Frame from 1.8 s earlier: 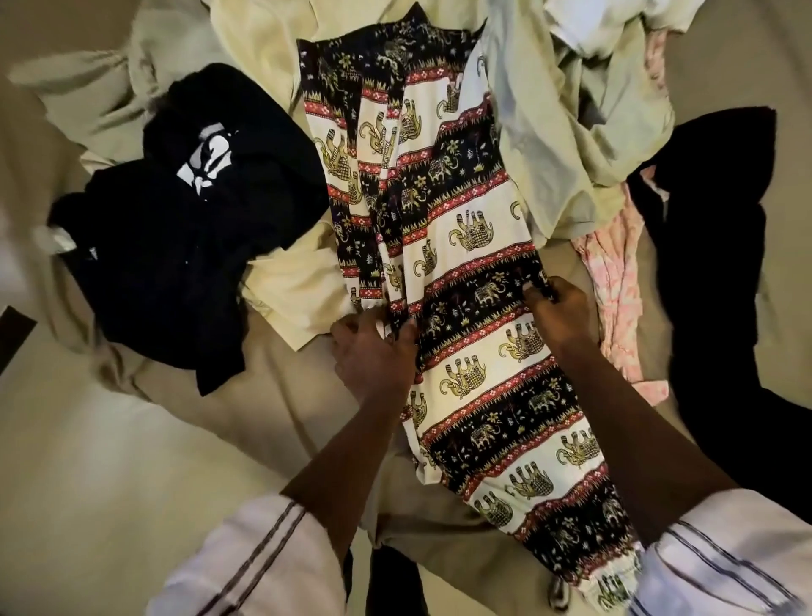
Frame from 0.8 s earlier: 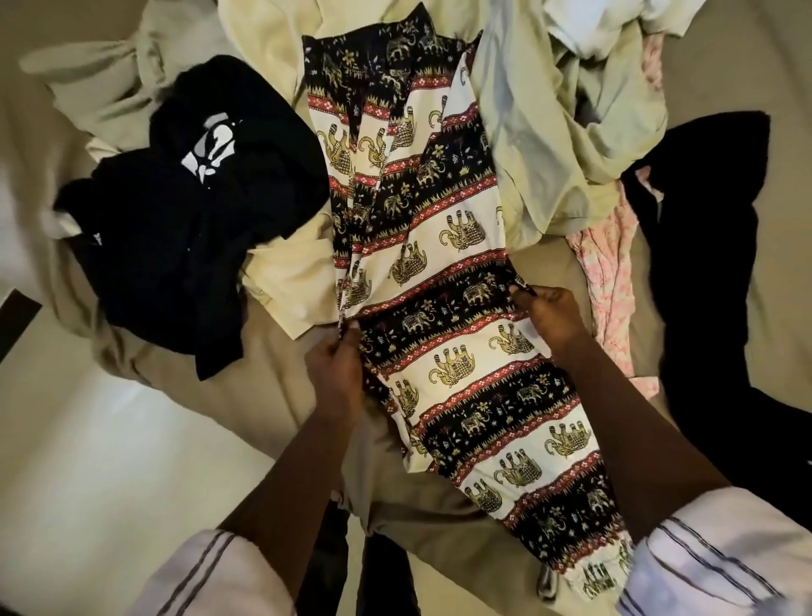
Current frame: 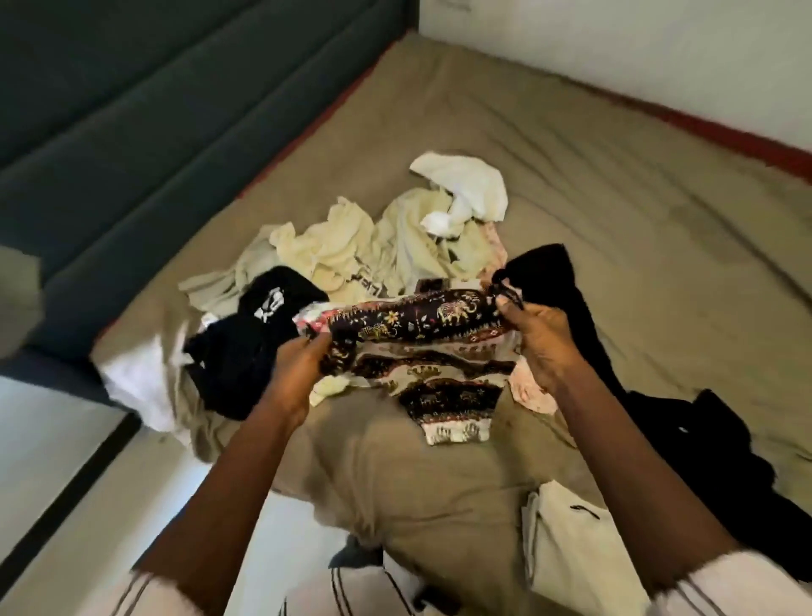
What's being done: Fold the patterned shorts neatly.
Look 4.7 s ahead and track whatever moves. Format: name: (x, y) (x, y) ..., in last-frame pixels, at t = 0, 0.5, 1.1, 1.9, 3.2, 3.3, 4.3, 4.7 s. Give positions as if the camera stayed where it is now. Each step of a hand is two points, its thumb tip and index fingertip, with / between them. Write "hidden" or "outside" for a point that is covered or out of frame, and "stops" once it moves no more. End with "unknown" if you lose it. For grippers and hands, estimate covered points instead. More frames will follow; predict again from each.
elephant-patterned pants: (422, 343) (520, 328) (545, 415) (565, 321) (516, 386) (484, 406) (483, 398) (485, 399)
left hand: (327, 332)/(339, 337) (390, 184)/(408, 201) (485, 321)/(499, 325) (468, 250)/(481, 208) (407, 359)/(409, 353) (374, 394)/(379, 389) (473, 333)/(470, 327) (464, 362)/(445, 339)
right hand: (491, 298)/(491, 307) (743, 260)/(732, 274) (723, 390)/(707, 385) (752, 343)/(766, 303) (545, 493)/(546, 488) (499, 511)/(494, 513) (556, 427)/(559, 427) (527, 425)/(530, 437)

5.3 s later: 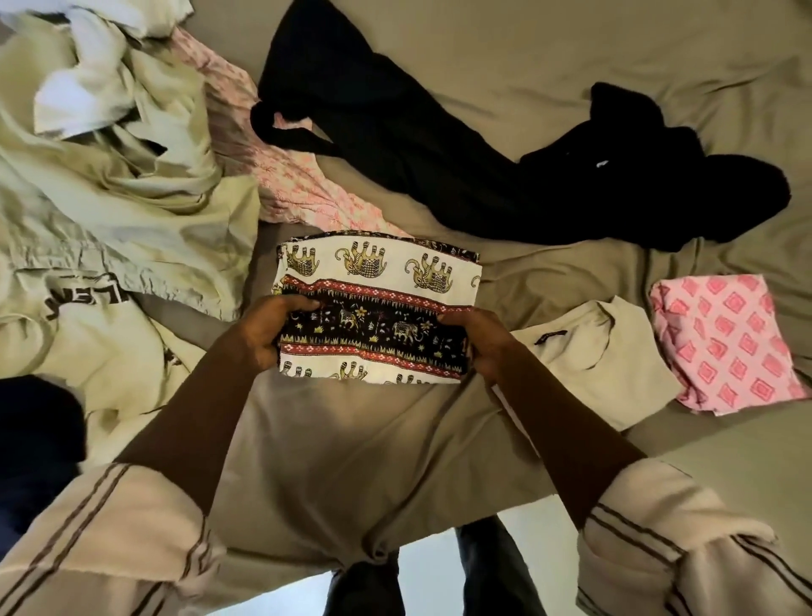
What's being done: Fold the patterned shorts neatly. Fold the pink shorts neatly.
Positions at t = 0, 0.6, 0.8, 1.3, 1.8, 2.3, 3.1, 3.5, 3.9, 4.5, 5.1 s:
elephant-patterned pants: (377, 309) (618, 312) (744, 303) (725, 346) (741, 306) stops
pink floral shorts: (279, 171) (279, 171) (279, 171) (279, 171) (279, 171) (300, 186) (292, 194) (410, 199) (638, 388) hidden hidden
left hand: (317, 312)/(319, 304) (651, 304)/(650, 274) (779, 296)/(748, 272) (693, 369)/(662, 345) (538, 377)/(508, 355) (311, 325)/(269, 301) (255, 250)/(249, 218) unknown
right hand: (437, 324)/(438, 318) (735, 307)/(706, 307) outside outside (678, 340)/(666, 321) (403, 280)/(406, 238) (358, 193)/(356, 216) unknown

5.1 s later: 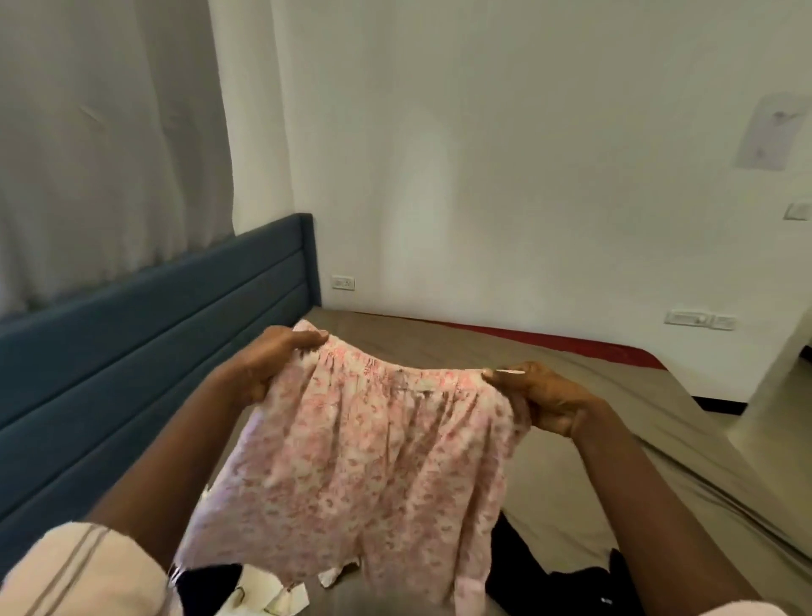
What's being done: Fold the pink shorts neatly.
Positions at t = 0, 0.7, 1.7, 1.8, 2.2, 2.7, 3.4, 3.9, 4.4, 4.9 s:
pink floral shorts: (374, 464) (429, 578) (449, 588) (454, 588) (465, 544) (424, 535) (451, 508) (467, 487) (471, 492) (412, 513)
left hand: (335, 344)/(331, 361) (428, 461)/(428, 446) (438, 516)/(444, 483) (441, 528)/(449, 486) (452, 504)/(434, 493) (446, 446)/(436, 411) (374, 517)/(380, 555) (411, 468)/(416, 495) (386, 481)/(395, 468) (314, 480)/(316, 483)
right hand: (484, 382)/(477, 390) (441, 464)/(426, 447) (493, 468)/(470, 465) (497, 465)/(476, 465) (519, 456)/(498, 459) (510, 430)/(494, 421) (467, 372)/(487, 421) (508, 346)/(525, 400) (519, 370)/(535, 406) (512, 492)/(521, 487)

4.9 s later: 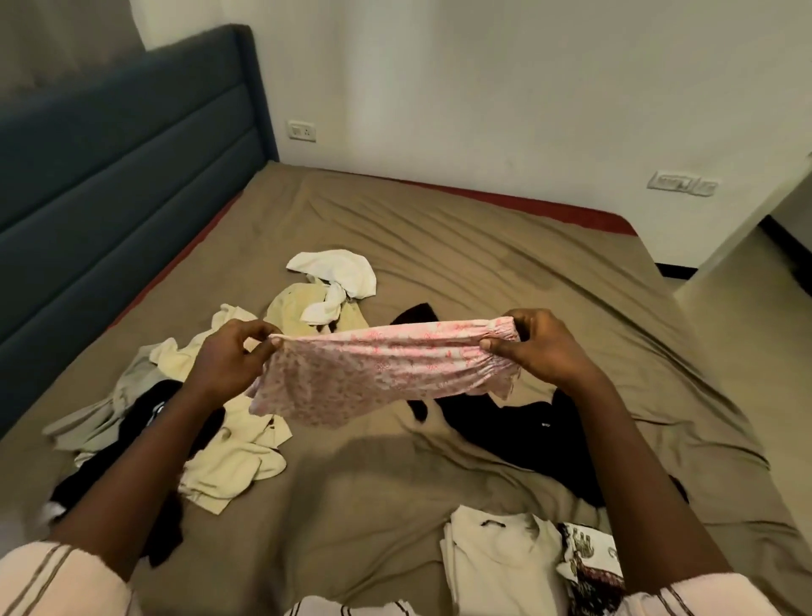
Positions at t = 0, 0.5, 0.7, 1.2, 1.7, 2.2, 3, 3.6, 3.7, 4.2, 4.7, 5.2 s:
pink floral shorts: (381, 366) (374, 337) (363, 362) (342, 496) (349, 486) (350, 481) (346, 482) (349, 480) (350, 482) (373, 480) (374, 491) (375, 494)
left hand: (275, 337)/(278, 341) (282, 305)/(286, 301) (278, 368)/(283, 364) (264, 561)/(268, 557) (287, 500)/(290, 494) (317, 488)/(319, 480) (322, 427)/(322, 412) (319, 460)/(306, 447) (314, 463)/(306, 448) (379, 492)/(382, 475) (346, 499)/(327, 484) (332, 498)/(324, 486)
right hand: (480, 345)/(489, 340) (467, 335)/(472, 326) (452, 409)/(454, 398) (420, 594)/(417, 574) (419, 588)/(422, 571) (378, 551)/(382, 537) (374, 498)/(376, 487) (372, 499)/(376, 487) (371, 499)/(376, 487) (384, 468)/(372, 479) (363, 486)/(396, 476) (348, 528)/(337, 526)

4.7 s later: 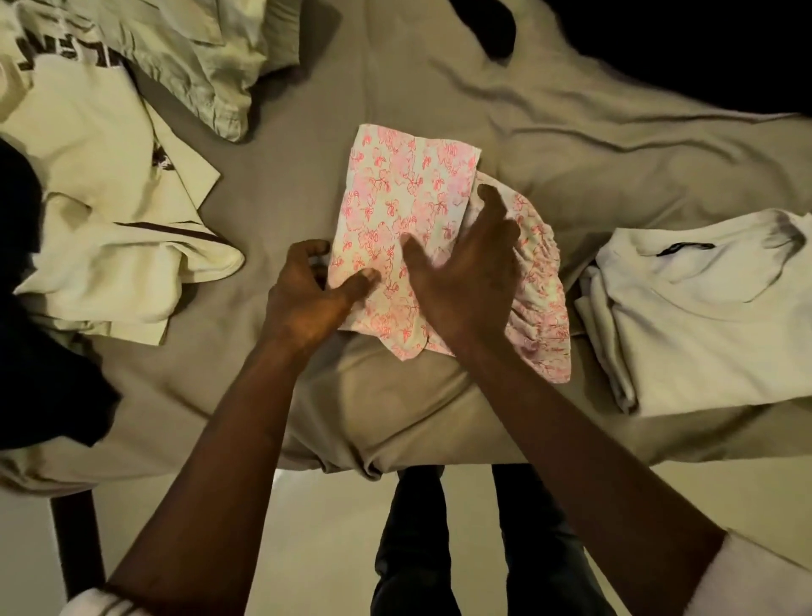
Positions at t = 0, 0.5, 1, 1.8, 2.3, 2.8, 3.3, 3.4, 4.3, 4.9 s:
pink floral shorts: (431, 241) (435, 246) (431, 252) (549, 277) (543, 293) (529, 298) (501, 294) (501, 287) outside outside
left hand: (376, 269)/(329, 246) (348, 269)/(327, 248) (326, 287)/(330, 263) (522, 280)/(492, 256) (522, 326)/(484, 292) (463, 355)/(456, 343) (421, 328)/(412, 311) (440, 285)/(423, 284) outside outside
right hand: (406, 238)/(473, 198) (398, 323)/(374, 322) (403, 349)/(369, 309) (591, 272)/(578, 258) (514, 155)/(520, 146) (475, 163)/(487, 160) (551, 168)/(578, 143) (533, 235)/(589, 214) outside outside

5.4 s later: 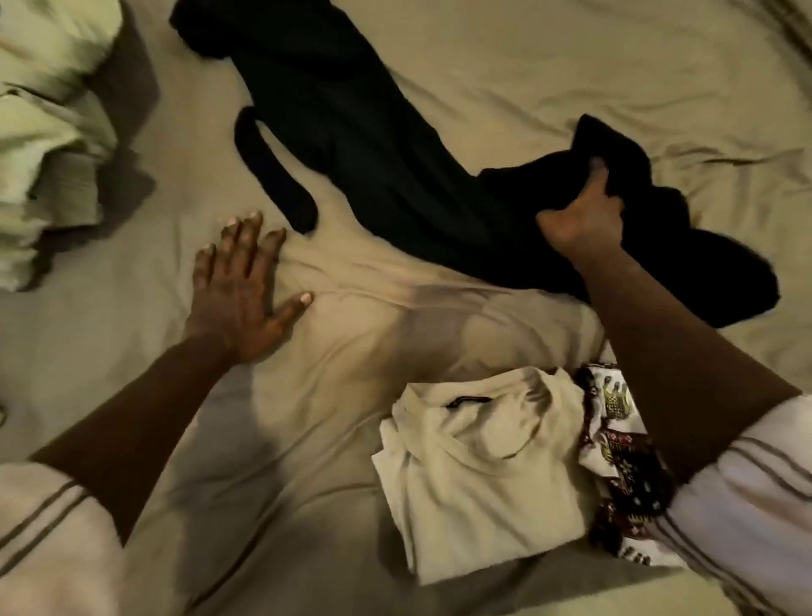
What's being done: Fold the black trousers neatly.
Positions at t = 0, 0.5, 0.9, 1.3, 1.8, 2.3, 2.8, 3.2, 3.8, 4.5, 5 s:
black trousers: (482, 222) (407, 90) hidden hidden hidden hidden hidden hidden hidden hidden hidden
left hand: (306, 295)/(277, 231) (267, 65)/outside unknown
right hand: (541, 213)/(594, 170) outside unknown

